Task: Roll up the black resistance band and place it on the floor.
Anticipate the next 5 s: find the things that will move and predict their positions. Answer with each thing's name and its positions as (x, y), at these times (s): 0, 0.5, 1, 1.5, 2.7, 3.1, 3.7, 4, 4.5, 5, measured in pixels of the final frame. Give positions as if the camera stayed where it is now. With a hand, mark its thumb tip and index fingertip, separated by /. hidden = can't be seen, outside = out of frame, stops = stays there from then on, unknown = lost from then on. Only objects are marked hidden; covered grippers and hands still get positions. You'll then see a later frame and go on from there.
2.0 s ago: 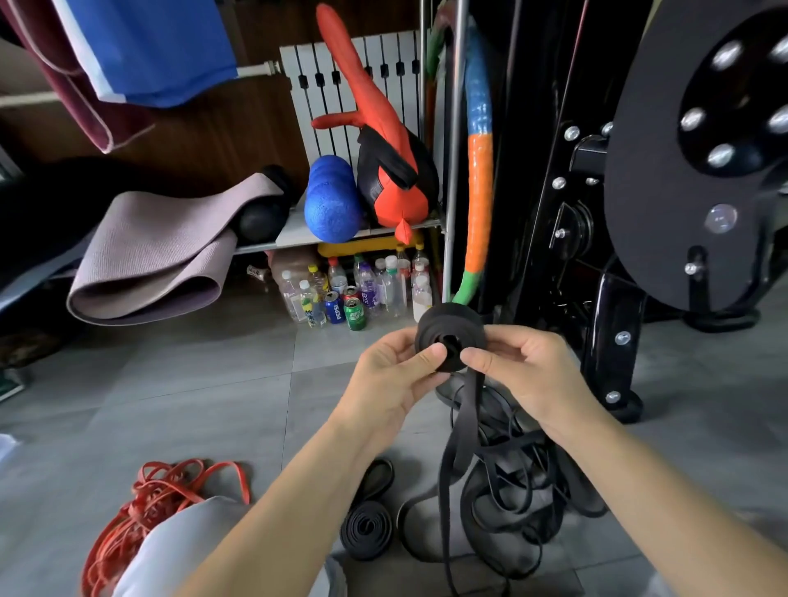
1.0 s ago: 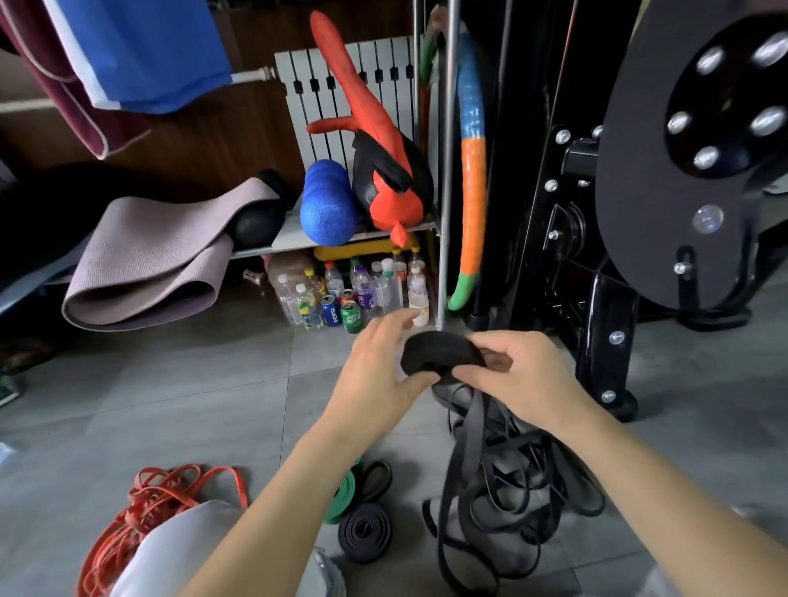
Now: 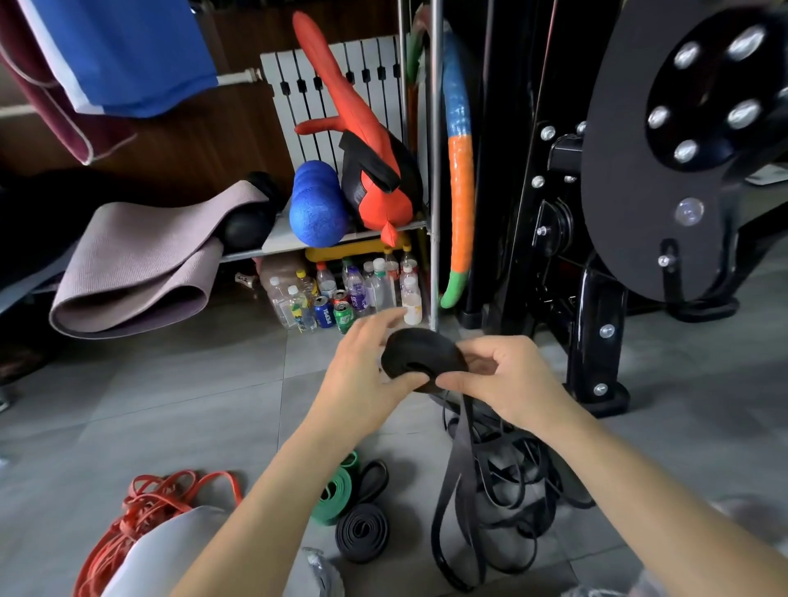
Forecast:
black resistance band: (424, 358) (417, 335) (431, 360) (425, 338) (438, 360) (430, 390) (439, 370) (446, 385) (422, 378) (426, 365)
left hand: (422, 372)/(413, 313) (409, 346)/(401, 311) (425, 370)/(439, 314) (410, 343)/(407, 304) (422, 371)/(413, 318) (428, 376)/(446, 338) (412, 364)/(426, 314) (423, 384)/(412, 352) (398, 381)/(430, 325) (406, 379)/(379, 333)
right hand: (436, 381)/(430, 352) (446, 373)/(445, 338) (440, 374)/(433, 354) (448, 362)/(449, 328) (453, 373)/(450, 335) (438, 400)/(435, 362) (467, 385)/(473, 354) (464, 387)/(460, 359) (449, 387)/(441, 352) (455, 374)/(450, 344)

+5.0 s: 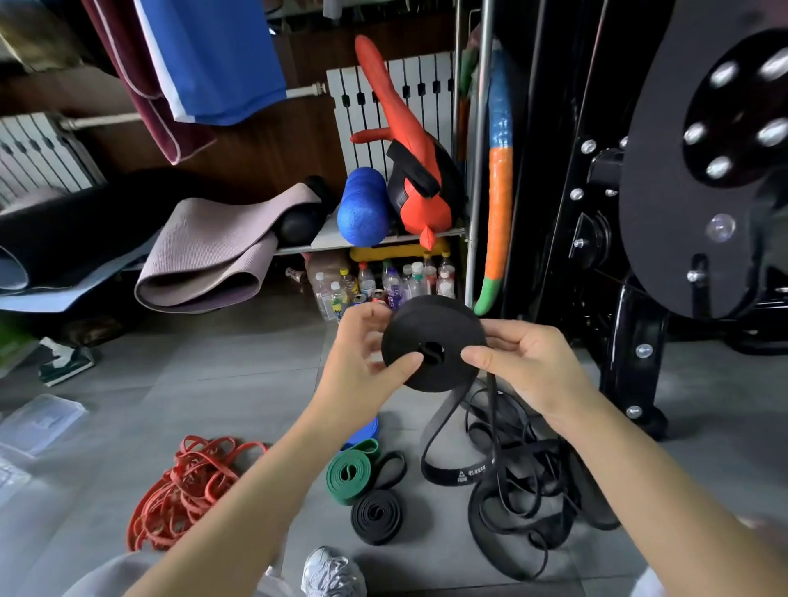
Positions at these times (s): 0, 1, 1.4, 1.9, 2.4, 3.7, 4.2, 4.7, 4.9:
black resistance band: (433, 343) (421, 338) (419, 377) (419, 350) (427, 347) (439, 358) (427, 373) (410, 353) (400, 377)
left hand: (415, 355)/(394, 311) (397, 343)/(395, 287) (410, 376)/(435, 308) (400, 341)/(424, 291) (391, 318)/(401, 307) (420, 355)/(414, 329) (412, 364)/(433, 317) (393, 348)/(389, 309) (386, 378)/(379, 347)
right hand: (459, 355)/(455, 326) (465, 358)/(454, 326) (445, 377)/(438, 347) (457, 371)/(452, 339) (462, 361)/(454, 329) (468, 355)/(470, 323) (462, 361)/(464, 341) (430, 350)/(452, 321) (418, 377)/(432, 348)

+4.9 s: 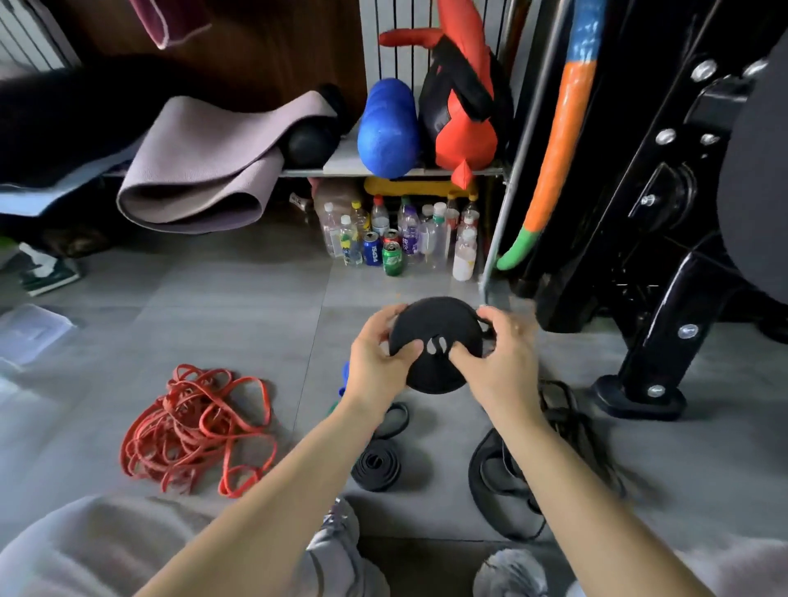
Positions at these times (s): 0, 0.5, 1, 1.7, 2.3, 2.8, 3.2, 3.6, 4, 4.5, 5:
black resistance band: (436, 345) (433, 434) (442, 439) (420, 425) stops
black resistance band: hidden hidden hidden hidden hidden hidden hidden (534, 458) (527, 404) (619, 320) (610, 284)
left hand: (416, 342)/(414, 305) (412, 428)/(413, 422) (401, 428)/(389, 398) (411, 475)/(410, 446) (405, 467)/(405, 439) (399, 466)/(397, 430) (407, 482)/(407, 441) (417, 474)/(419, 436) (509, 437)/(504, 398) (604, 310)/(613, 296) (546, 181)/(546, 168)
right hand: (454, 344)/(474, 311) (437, 433)/(441, 412) (443, 435)/(443, 410) (410, 413)/(398, 419) (425, 421)/(404, 394) (425, 425)/(425, 401) (438, 427)/(446, 407) (506, 483)/(515, 474) (521, 420)/(516, 417) (571, 361)/(583, 348) (632, 347)/(648, 338)

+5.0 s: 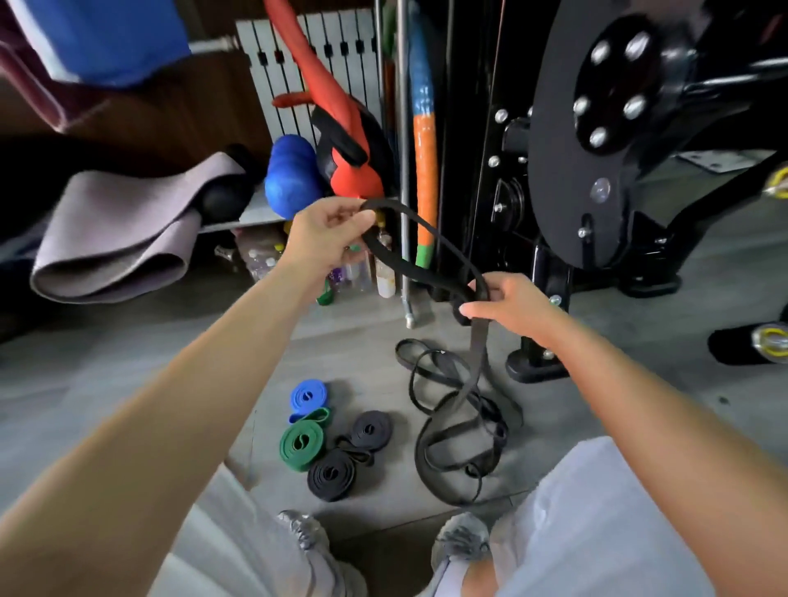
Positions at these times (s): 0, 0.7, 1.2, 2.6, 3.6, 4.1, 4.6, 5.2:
black resistance band: (431, 273) (411, 236) (385, 330) (376, 370) (372, 374) (389, 378) (381, 339) (385, 342)
left hand: (370, 216)/(370, 208) (322, 159)/(320, 153) (376, 315)/(382, 301) (369, 380)/(365, 364) (367, 384)/(374, 361) (384, 391)/(390, 363) (373, 348)/(376, 328) (377, 350)/(384, 331)
right hand: (462, 313)/(467, 304) (443, 278)/(448, 269) (380, 358)/(374, 339) (383, 384)/(379, 366) (380, 395)/(375, 371) (386, 391)/(377, 375) (388, 360)/(385, 335) (392, 358)/(389, 338)

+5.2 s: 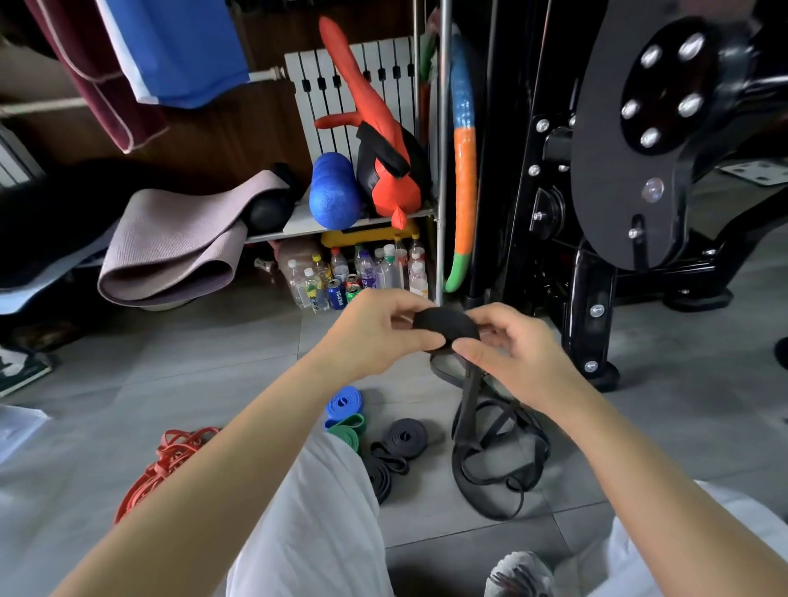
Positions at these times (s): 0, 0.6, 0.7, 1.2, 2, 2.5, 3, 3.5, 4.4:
black resistance band: (446, 329) (448, 347) (446, 340) (436, 314) (420, 154) (400, 43) (394, 306) (397, 328) (398, 367)
left hand: (437, 336)/(444, 317) (438, 352)/(450, 334) (433, 342)/(445, 328) (419, 320)/(425, 304) (403, 153)/(407, 134) (376, 36)/(389, 24) (380, 307)/(386, 285) (379, 330)/(386, 311) (393, 372)/(391, 347)
right hand: (451, 344)/(451, 324) (447, 358)/(439, 348) (444, 353)/(436, 336) (444, 333)/(446, 310) (442, 165)/(429, 133) (419, 42)/(406, 15) (404, 318)/(394, 298) (415, 361)/(409, 329) (412, 392)/(407, 361)

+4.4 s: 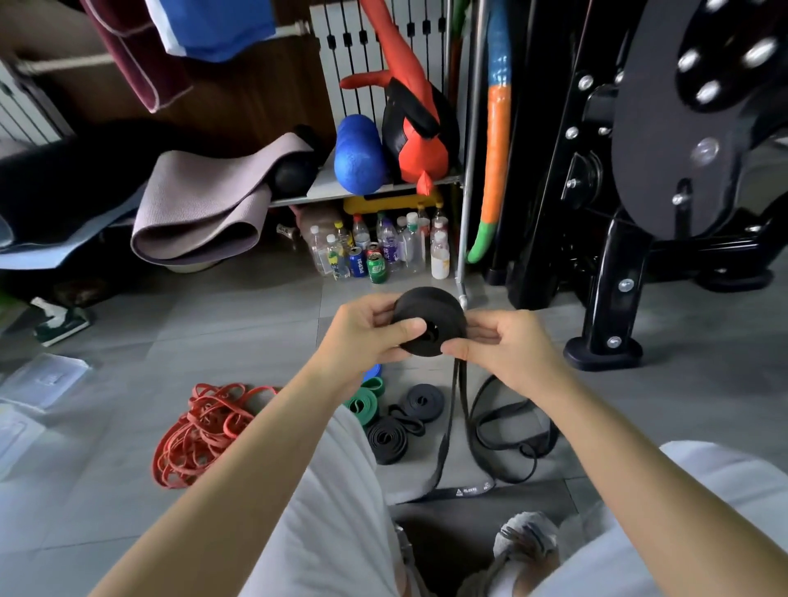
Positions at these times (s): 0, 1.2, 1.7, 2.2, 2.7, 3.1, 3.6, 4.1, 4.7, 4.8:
black resistance band: (428, 321) (431, 327) (434, 322) (438, 323) (433, 318) (435, 303) (436, 330) (423, 345) (417, 359) (418, 350)
left hand: (424, 326)/(423, 302) (419, 330)/(417, 305) (421, 317)/(429, 294) (423, 322)/(420, 291) (420, 320)/(433, 285) (426, 312)/(419, 285) (423, 326)/(447, 289) (411, 350)/(404, 318) (401, 360)/(408, 318) (402, 354)/(401, 313)
right hand: (441, 347)/(438, 317) (449, 347)/(445, 322) (447, 344)/(447, 320) (457, 343)/(454, 316) (459, 343)/(455, 318) (458, 320)/(457, 296) (452, 336)/(447, 308) (445, 345)/(443, 319) (441, 371)/(441, 338) (444, 366)/(449, 339)

